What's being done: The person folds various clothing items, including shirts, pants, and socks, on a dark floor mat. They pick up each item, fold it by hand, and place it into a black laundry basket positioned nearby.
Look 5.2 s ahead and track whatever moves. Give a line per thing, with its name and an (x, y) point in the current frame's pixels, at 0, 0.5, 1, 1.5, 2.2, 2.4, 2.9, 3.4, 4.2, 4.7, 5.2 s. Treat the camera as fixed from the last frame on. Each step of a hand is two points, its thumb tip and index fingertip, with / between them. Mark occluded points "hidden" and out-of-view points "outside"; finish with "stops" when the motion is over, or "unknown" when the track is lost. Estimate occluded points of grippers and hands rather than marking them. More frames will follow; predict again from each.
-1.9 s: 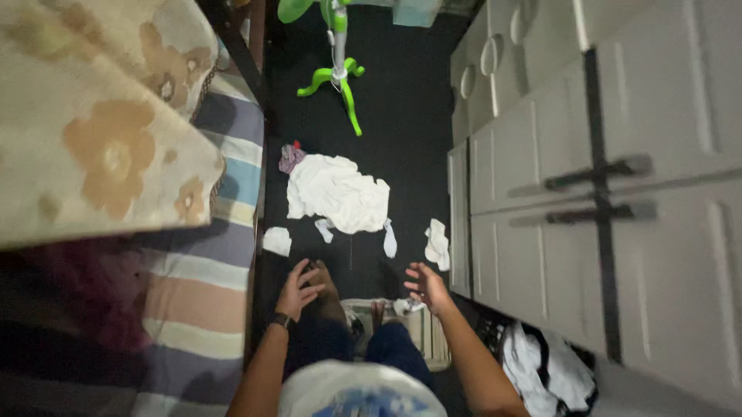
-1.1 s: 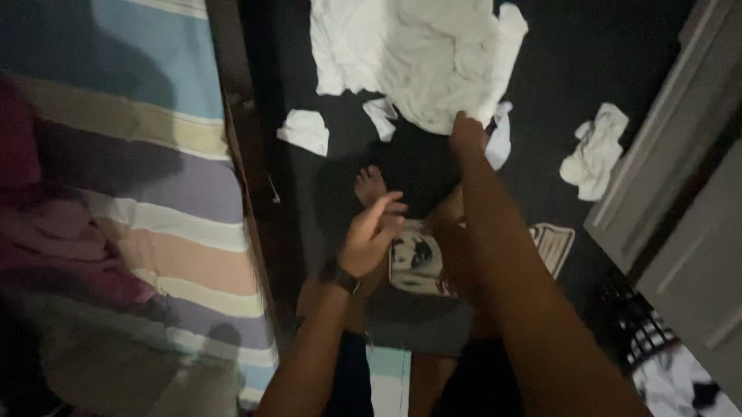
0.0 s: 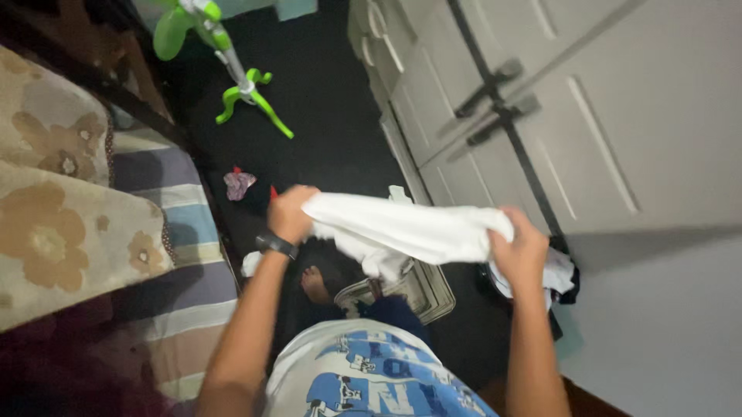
white shirt: (400, 229) (438, 201) (455, 220) (508, 262) (493, 291) (496, 277) (441, 244) (482, 261) (534, 278) stops
left hand: (316, 202)/(318, 196) (336, 157)/(332, 152) (388, 201)/(373, 148) (589, 329)/(598, 282) outside outside (504, 283)/(508, 272) (504, 289)/(495, 259) (322, 304)/(330, 289) (273, 279)/(287, 271) (278, 253)/(282, 252)
right hand: (492, 228)/(502, 209) (616, 230)/(602, 223) (672, 286)/(659, 263) outside (598, 320)/(574, 296) (582, 311)/(562, 288) (548, 300)/(540, 279) (564, 311)/(574, 293) (447, 284)/(424, 286) (369, 230)/(351, 237) (322, 209)/(320, 217)

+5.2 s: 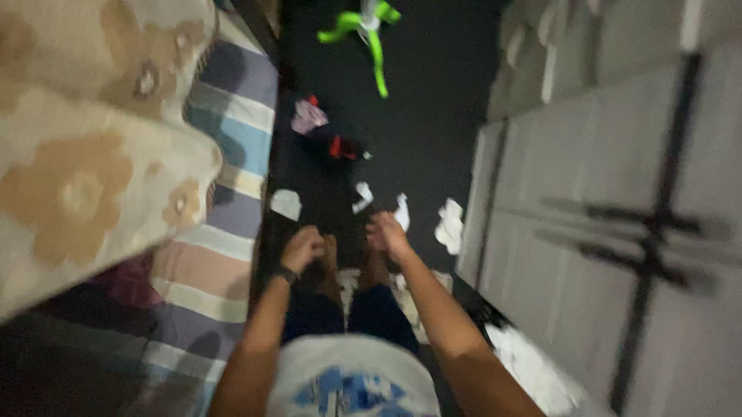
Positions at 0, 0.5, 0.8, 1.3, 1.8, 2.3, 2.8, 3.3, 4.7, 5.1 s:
black shorts with red stripes: (332, 145) (332, 145) (340, 142) (379, 197) (426, 252) (453, 307) (492, 301) (484, 355) (464, 333) (495, 359)
pink and blue patterned underwear: (308, 116) (308, 116) (322, 132) (349, 164) (363, 181) (375, 194) (384, 205) stops
left hand: (313, 230)/(318, 227) (346, 212)/(348, 208) (339, 203)/(341, 199) (372, 224)/(363, 202) (425, 268)/(431, 246) (463, 365)/(500, 349) (449, 332)/(472, 321) outside outside outside
right hand: (380, 212)/(372, 215) (349, 166)/(349, 164) (349, 161)/(350, 160) (387, 213)/(384, 212) (430, 278)/(428, 261) (493, 344)/(513, 337) outside/(617, 416) outside outside outside

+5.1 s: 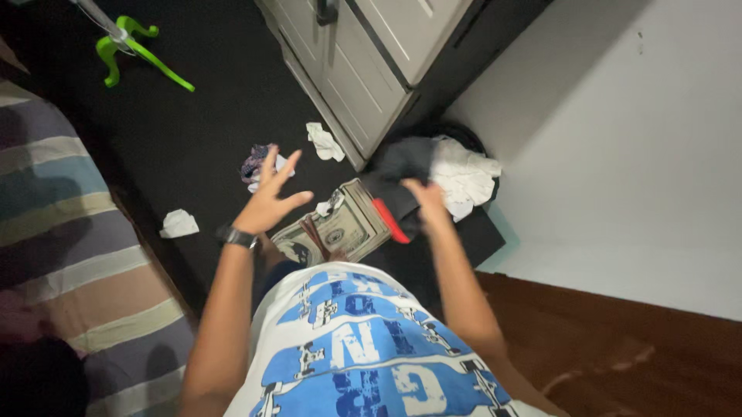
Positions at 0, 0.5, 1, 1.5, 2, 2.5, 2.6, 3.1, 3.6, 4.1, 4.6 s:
black shorts with red stripes: (400, 185) (440, 165) stops
pink and blue patterned underwear: (256, 166) (256, 166) (256, 166) (256, 166) (256, 166) (263, 168) (259, 170) (259, 180) (258, 174) (265, 162) (246, 164)
small white cloth: (179, 224) (179, 224) (179, 224) (179, 224) (179, 224) (201, 215) (205, 208) (180, 166) (168, 159) hidden hidden
left hand: (310, 202)/(299, 155) (226, 201)/(211, 182) (206, 243)/(209, 242) (185, 219)/(191, 224) (203, 231)/(197, 231) (203, 227)/(204, 228) (201, 224)/(199, 224) (176, 171)/(188, 159) (211, 147)/(224, 144) (206, 128)/(218, 123) (164, 87)/(177, 86)
right hand: (405, 182)/(412, 178) (440, 181)/(446, 178) (310, 202)/(311, 200) (269, 174)/(272, 176) (270, 178)/(264, 170) (273, 182)/(274, 181) (271, 179)/(273, 177) (262, 167)/(257, 169) (233, 159)/(235, 153) (251, 169)/(255, 162) (265, 180)/(264, 183)

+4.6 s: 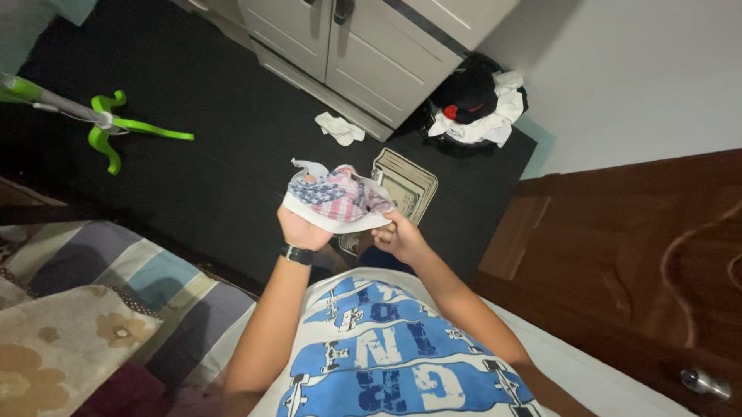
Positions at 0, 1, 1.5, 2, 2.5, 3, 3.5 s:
pink and blue patterned underwear: (339, 200) (489, 136) (474, 99) stops
white and gray sock: (378, 176) (378, 176) (378, 176) (378, 176) (369, 199) (361, 189) (409, 95)
left hand: (299, 183)/(316, 179) (298, 214)/(301, 202) (316, 204)/(321, 196) (353, 207)/(356, 203) (360, 206)/(362, 202) (356, 183)/(359, 184) (413, 99)/(407, 95)
right hand: (384, 212)/(376, 213) (493, 125)/(495, 126) (443, 126)/(444, 124) (372, 190)/(374, 191) (367, 195)/(370, 195) (366, 180)/(364, 181) (394, 130)/(389, 123)

